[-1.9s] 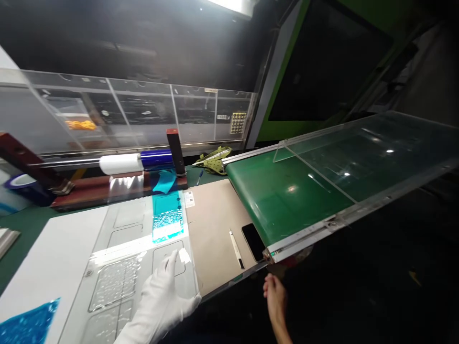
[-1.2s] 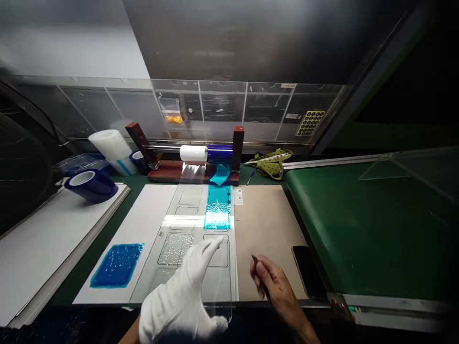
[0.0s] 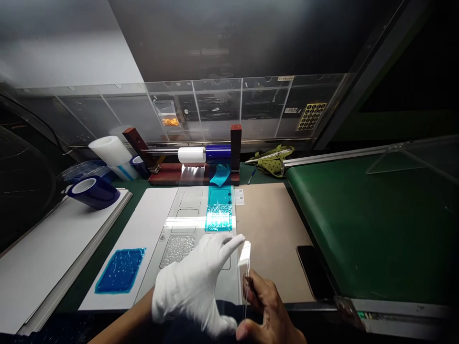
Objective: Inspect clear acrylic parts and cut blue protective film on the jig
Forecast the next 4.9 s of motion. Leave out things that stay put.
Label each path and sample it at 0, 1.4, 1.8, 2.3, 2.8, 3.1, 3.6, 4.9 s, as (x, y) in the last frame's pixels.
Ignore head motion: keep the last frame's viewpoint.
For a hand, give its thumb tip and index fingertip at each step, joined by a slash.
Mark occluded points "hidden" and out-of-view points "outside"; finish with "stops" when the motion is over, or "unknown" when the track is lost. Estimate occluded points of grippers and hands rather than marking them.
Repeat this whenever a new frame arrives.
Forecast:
craft knife: hidden (273, 258) (273, 258) (273, 258) (273, 258) (273, 258) (273, 258) (268, 267)
clear acrylic plate: (233, 285) hidden (151, 287) (155, 287) (157, 284) (160, 287) (162, 289) hidden
blue protective film strip: (219, 208) (219, 208) (219, 208) (219, 208) (219, 210) (219, 210) (218, 218) (213, 240)
right hand: outside/(240, 290) (190, 273)/(191, 239) (193, 231)/(187, 207) (192, 230)/(184, 208) (224, 201)/(232, 199) (224, 196)/(228, 203) (219, 215)/(230, 210) (264, 255)/(263, 259)

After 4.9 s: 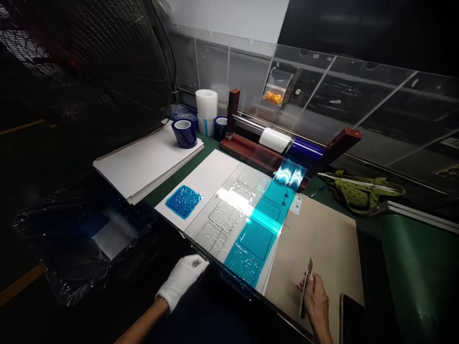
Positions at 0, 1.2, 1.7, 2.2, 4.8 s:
craft knife: (306, 287) (240, 241) (256, 263) (287, 292) (250, 249)
left hand: (209, 261)/(206, 269) (190, 255)/(200, 224) (194, 240)/(201, 232) (236, 217)/(234, 219) (211, 221)/(210, 210)
right hand: (308, 274)/(301, 276) (232, 234)/(229, 238) (248, 252)/(247, 255) (286, 290)/(283, 289) (246, 240)/(244, 243)

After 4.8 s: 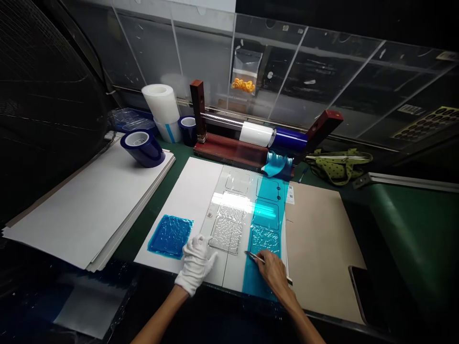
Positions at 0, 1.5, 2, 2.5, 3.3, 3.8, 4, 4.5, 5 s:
craft knife: (265, 266) (299, 296) (310, 299) (288, 269) (328, 290) (327, 301) (316, 295) (296, 286) (298, 250)
blue film-covered acrylic piece: hidden hidden hidden (264, 285) (266, 288) (246, 285) (185, 257) (171, 236) (170, 236)
right hand: (259, 257)/(256, 260) (300, 296)/(294, 301) (307, 293)/(303, 295) (269, 260)/(267, 266) (315, 281)/(311, 286) (314, 292)/(310, 292) (306, 288)/(303, 288) (285, 278)/(285, 277) (288, 243)/(286, 245)

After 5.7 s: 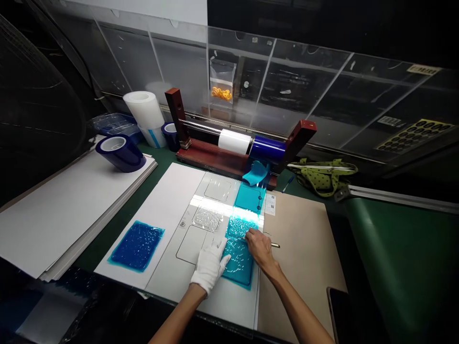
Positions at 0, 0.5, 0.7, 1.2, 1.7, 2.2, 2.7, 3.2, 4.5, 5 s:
craft knife: (264, 242) (280, 285) (273, 285) (258, 287) (232, 289) (227, 279) (233, 259) (223, 242) (299, 302) (299, 302)
blue film-covered acrylic piece: (238, 261) (238, 261) (237, 260) (236, 263) (153, 256) (133, 247) (127, 251) (136, 244) stops
left hand: (228, 255)/(226, 238) (240, 286)/(225, 248) (243, 293)/(228, 251) (230, 288)/(217, 248) (135, 249)/(137, 247) (119, 238)/(122, 238) (154, 228)/(145, 212) (210, 239)/(217, 210) unknown
right hand: (250, 236)/(247, 242) (273, 275)/(271, 276) (266, 274)/(263, 276) (243, 273)/(247, 273) (216, 275)/(222, 266) (218, 265)/(221, 265) (232, 254)/(233, 254) (224, 240)/(222, 242) outside outside

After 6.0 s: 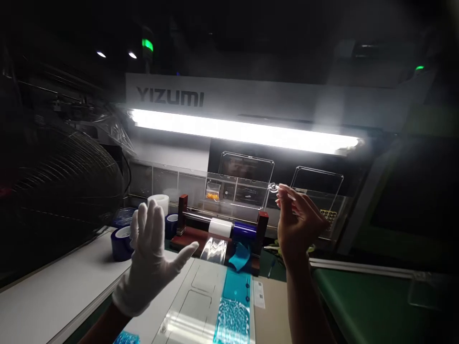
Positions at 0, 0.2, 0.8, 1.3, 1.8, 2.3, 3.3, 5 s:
clear acrylic plate: (245, 179) (238, 175) (236, 187) (212, 180) (207, 173) (202, 226) (192, 327) hidden
clear acrylic plate: (316, 194) (309, 186) (309, 193) (277, 179) (280, 175) (262, 242) outside (263, 334)
clear plastic sprue: (275, 189) (267, 183) (261, 191) (239, 183) (237, 175) (228, 223) (211, 312) hidden
left hand: (194, 242)/(162, 212) (198, 224)/(161, 189) (243, 205)/(239, 148) (221, 205)/(209, 153) (220, 195)/(205, 143) unknown
right hand: (279, 193)/(279, 187) (273, 188)/(273, 181) (265, 195)/(262, 189) (360, 213)/(316, 186) (374, 217)/(312, 185) outside/(282, 327) outside/(248, 306) outside/(266, 298)

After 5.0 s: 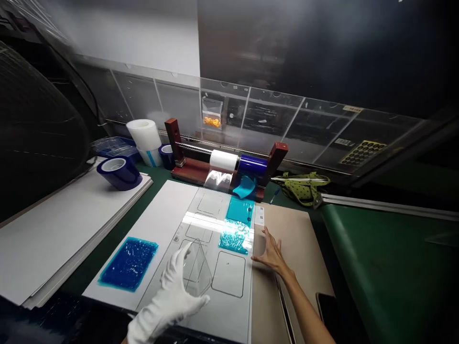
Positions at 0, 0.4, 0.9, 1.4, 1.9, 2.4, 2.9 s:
craft knife: (284, 311) (284, 311) outside outside outside outside (302, 330)
clear acrylic plate: hidden (194, 295) outside outside outside outside outside
right hand: (253, 255)/(267, 225) (282, 276)/(285, 276) outside outside outside outside (291, 313)/(306, 289)

